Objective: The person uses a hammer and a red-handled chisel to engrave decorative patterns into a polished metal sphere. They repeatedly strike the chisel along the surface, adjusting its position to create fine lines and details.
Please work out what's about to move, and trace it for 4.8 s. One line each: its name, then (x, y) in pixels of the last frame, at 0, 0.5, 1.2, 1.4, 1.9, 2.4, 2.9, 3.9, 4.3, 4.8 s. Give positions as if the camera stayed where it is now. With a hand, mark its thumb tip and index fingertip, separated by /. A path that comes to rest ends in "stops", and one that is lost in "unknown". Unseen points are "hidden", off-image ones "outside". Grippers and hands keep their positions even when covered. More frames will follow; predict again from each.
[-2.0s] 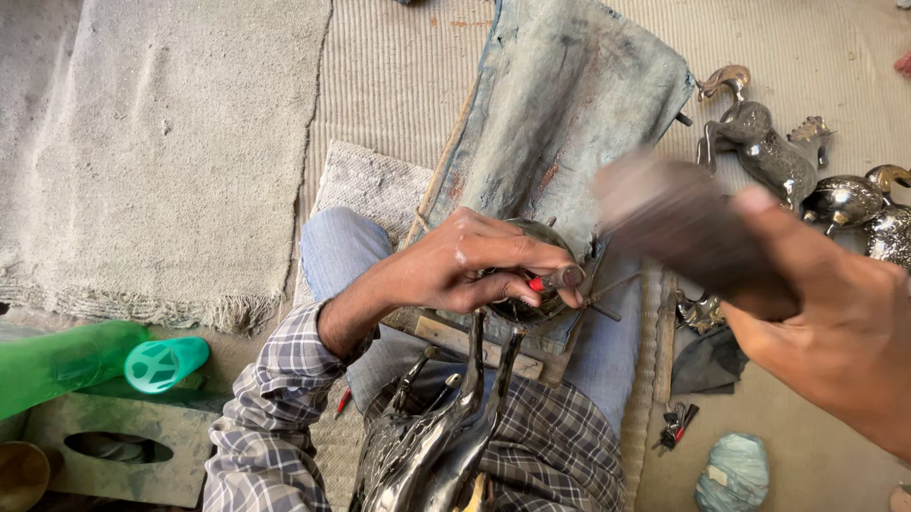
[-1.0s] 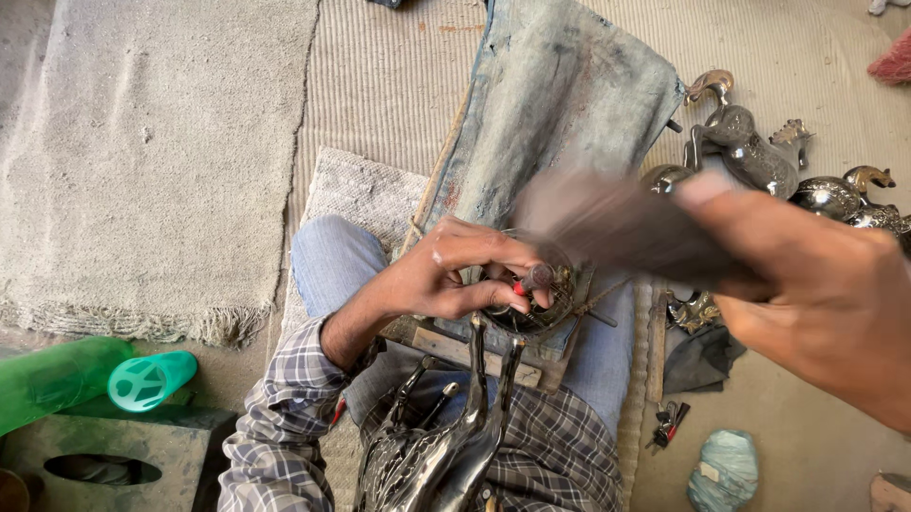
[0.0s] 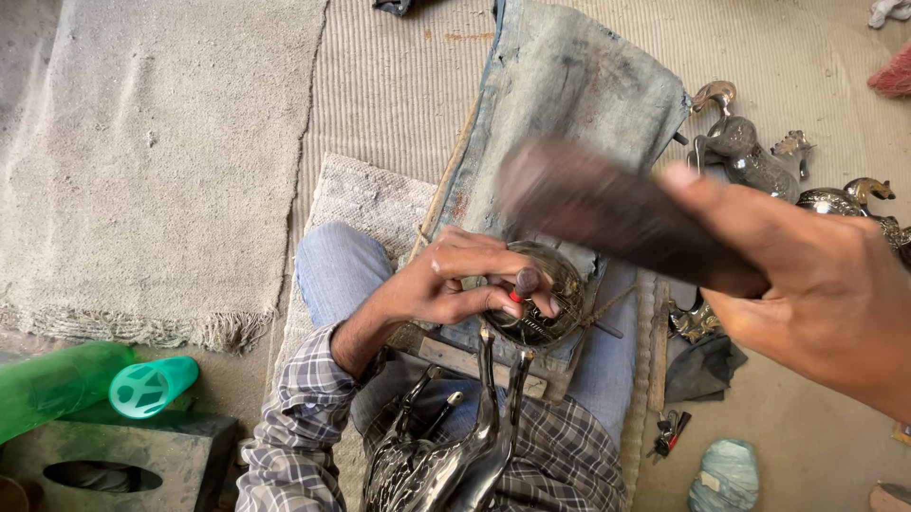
dark wooden mallet stick: (633, 220) (604, 250) (579, 214) (570, 215) (552, 171) (549, 216) (554, 212) (686, 340) (749, 363) (670, 326)
red-handled chisel: (520, 290) (505, 297) (493, 276) (484, 276) (475, 270) (472, 277) (456, 265) (630, 294) (620, 305) (620, 306)
left hand: (510, 308)/(534, 282) (506, 312)/(522, 299) (494, 298)/(510, 287) (494, 301)/(498, 292) (490, 297)/(493, 277) (485, 285)/(497, 253) (459, 274)/(470, 242) (616, 311)/(668, 276) (589, 311)/(654, 289) (591, 313)/(656, 294)
right hand: (698, 272)/(672, 164) (715, 263)/(625, 182) (687, 243)/(591, 168) (685, 218)/(578, 160) (654, 216)/(565, 119) (661, 210)/(530, 163) (671, 221)/(552, 165) (633, 380)/(655, 362) (681, 372)/(714, 352) (675, 366)/(702, 333)

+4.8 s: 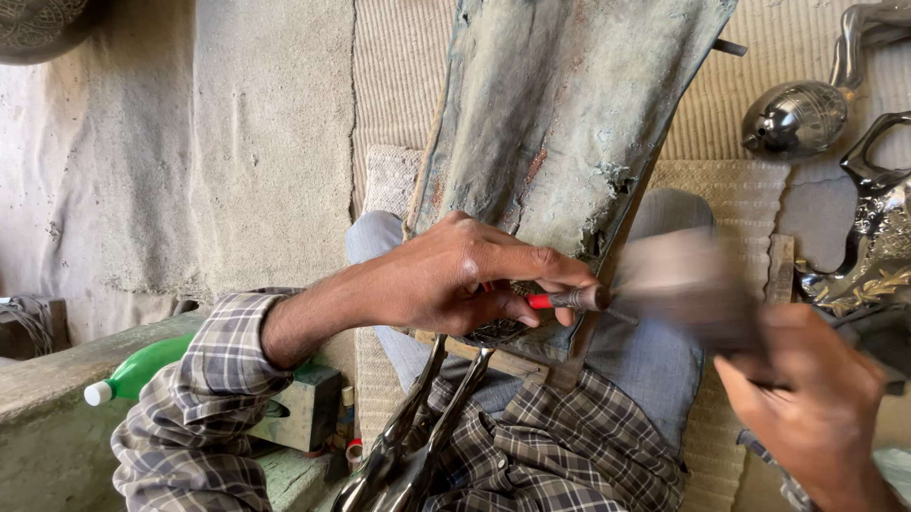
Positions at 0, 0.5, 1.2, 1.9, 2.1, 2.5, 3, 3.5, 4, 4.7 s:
dark wooden mallet stick: (707, 306) (700, 305) (803, 256) (683, 278) (695, 270) (670, 283) (795, 238) (690, 265) (759, 216) (701, 240)
red-handled chisel: (551, 300) (546, 300) (537, 292) (529, 288) (527, 288) (524, 292) (527, 284) (520, 282) (520, 278) (513, 278)
left hand: (528, 306)/(585, 288) (527, 299)/(592, 285) (521, 298)/(572, 276) (521, 308)/(565, 274) (518, 310)/(559, 277) (511, 315)/(550, 279) (513, 303)/(555, 266) (505, 296)/(546, 262) (504, 299)/(548, 259) (499, 293)/(542, 259)
right hand: (718, 355)/(744, 317) (735, 344)/(776, 293) (726, 321)/(781, 264) (730, 313)/(745, 244) (725, 309)/(742, 233) (741, 319)/(727, 241) (733, 306)/(754, 226) (741, 302)/(734, 236) (727, 301)/(757, 197) (741, 293)/(744, 199)

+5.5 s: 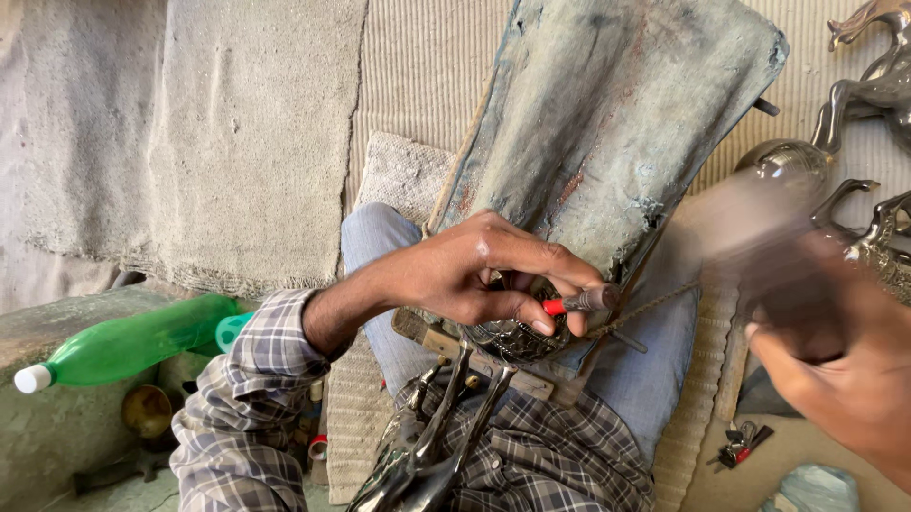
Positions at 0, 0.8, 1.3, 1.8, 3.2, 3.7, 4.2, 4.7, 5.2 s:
dark wooden mallet stick: (772, 267) (772, 260) (736, 280) (823, 238) (688, 256) (683, 246) (737, 156) (655, 229) (763, 117)
red-handled chisel: (564, 304) (557, 304) (553, 302) (543, 296) (527, 286) (521, 288) (514, 276) (506, 274) (506, 274)
left hand: (542, 327)/(593, 291) (536, 328)/(585, 286) (535, 325)/(584, 287) (524, 322)/(570, 280) (516, 313)/(548, 263) (514, 309)/(547, 269) (506, 301)/(539, 266) (501, 305)/(522, 271) (494, 299)/(533, 262)
right hand: (770, 334)/(786, 260) (764, 329)/(814, 230) (772, 331)/(793, 244) (771, 321)/(788, 275) (772, 300)/(746, 199) (762, 280)/(760, 176) (735, 283)/(766, 115) (759, 276)/(700, 175) (741, 257)/(733, 157)

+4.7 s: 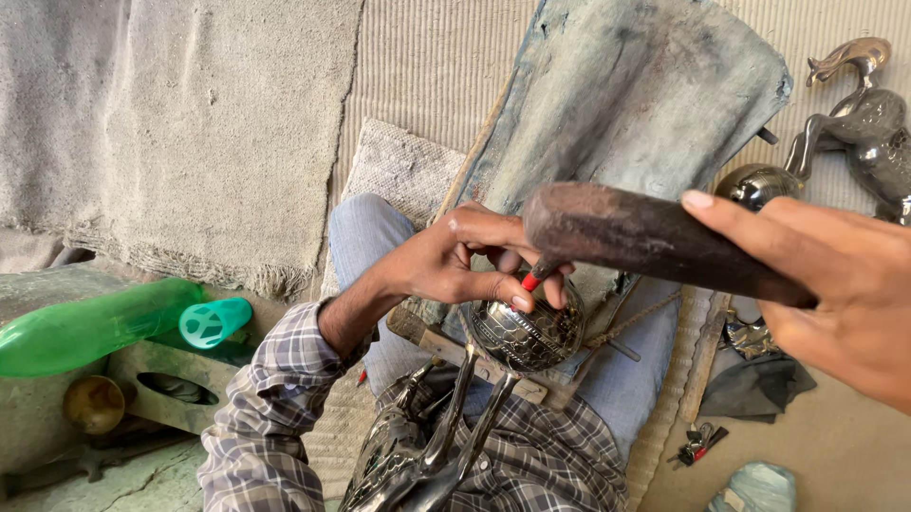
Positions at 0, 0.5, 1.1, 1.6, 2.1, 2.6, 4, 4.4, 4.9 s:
dark wooden mallet stick: (669, 242) (791, 147) (699, 195) (856, 130) (695, 171) (688, 184) (671, 191) (679, 172) (646, 211)
red-handled chisel: (534, 279) (535, 279) (527, 268) (528, 264) (527, 266) (527, 263) (525, 255) (518, 258) (511, 260)
left hand: (525, 309)/(551, 276) (521, 303)/(564, 268) (520, 294)/(557, 256) (520, 290)/(550, 252) (523, 298)/(552, 255) (522, 296)/(552, 255) (517, 292)/(548, 251) (509, 281)/(546, 250) (508, 287)/(529, 259)
right hand: (760, 293)/(721, 195) (751, 274)/(764, 182) (744, 274)/(744, 162) (775, 262)/(805, 242) (755, 255)/(744, 137) (770, 241)/(735, 138) (760, 249)/(722, 135) (752, 252)/(709, 136) (758, 248)/(672, 151)

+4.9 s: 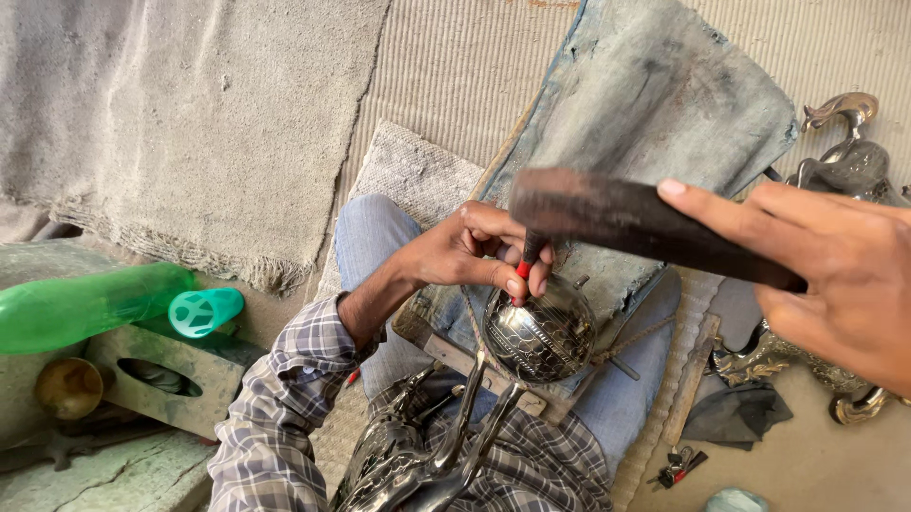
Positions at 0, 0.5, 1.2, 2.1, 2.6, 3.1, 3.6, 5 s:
dark wooden mallet stick: (658, 228) (774, 397) (711, 341) (708, 333) (677, 331) (732, 310) (674, 321) (698, 306)
red-handled chisel: (525, 265) (601, 267) (636, 310) (629, 316) (627, 313) (624, 308) (621, 307) (626, 295)
left hand: (520, 291)/(542, 265) (597, 295)/(635, 231) (622, 335)/(678, 291) (619, 342)/(671, 302) (616, 337)/(666, 295) (594, 316)/(674, 287) (605, 325)/(656, 291) (615, 317)/(668, 285)
right hand: (761, 272)/(690, 172) (679, 390)/(750, 366) (650, 396)/(684, 374) (672, 391)/(718, 325) (673, 379)/(722, 324) (684, 381)/(735, 305) (673, 383)/(717, 310) (707, 360)/(744, 286)

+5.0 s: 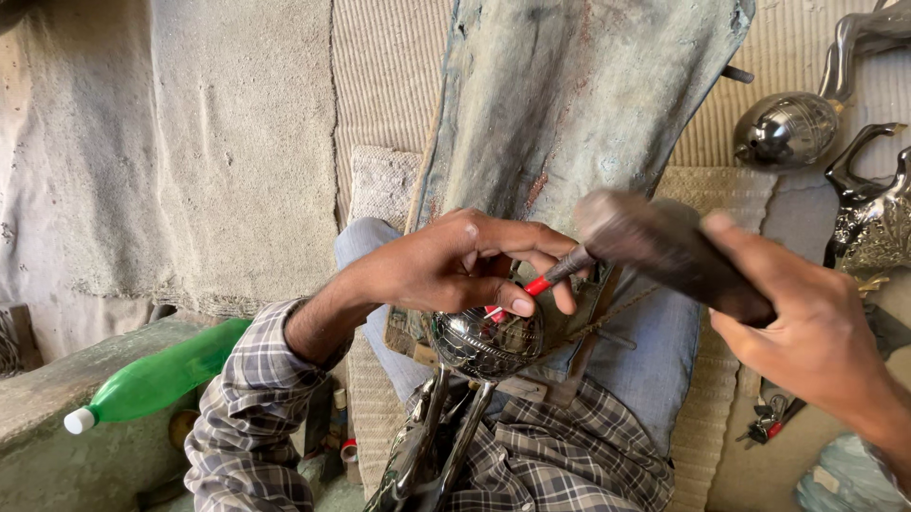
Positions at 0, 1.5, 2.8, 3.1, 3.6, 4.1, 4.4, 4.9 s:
dark wooden mallet stick: (679, 257) (693, 204) (688, 136) (650, 190) (668, 140) (657, 128) (643, 160) (651, 95)
red-handled chisel: (541, 283) (523, 265) (505, 251) (501, 250) (501, 244) (491, 240) stops
left hand: (534, 309)/(586, 261) (515, 296)/(557, 245) (491, 278)/(535, 234) (493, 279)/(530, 237) (486, 274)/(527, 231) (480, 270)/(522, 226) (481, 268)/(519, 226) (473, 260)/(516, 220)
right hand: (711, 313)/(718, 226) (711, 291)/(724, 156) (695, 266)/(688, 100) (725, 243)/(673, 147) (690, 245)/(695, 91) (698, 242)/(666, 99) (707, 227)/(661, 100) (680, 227)/(635, 64)

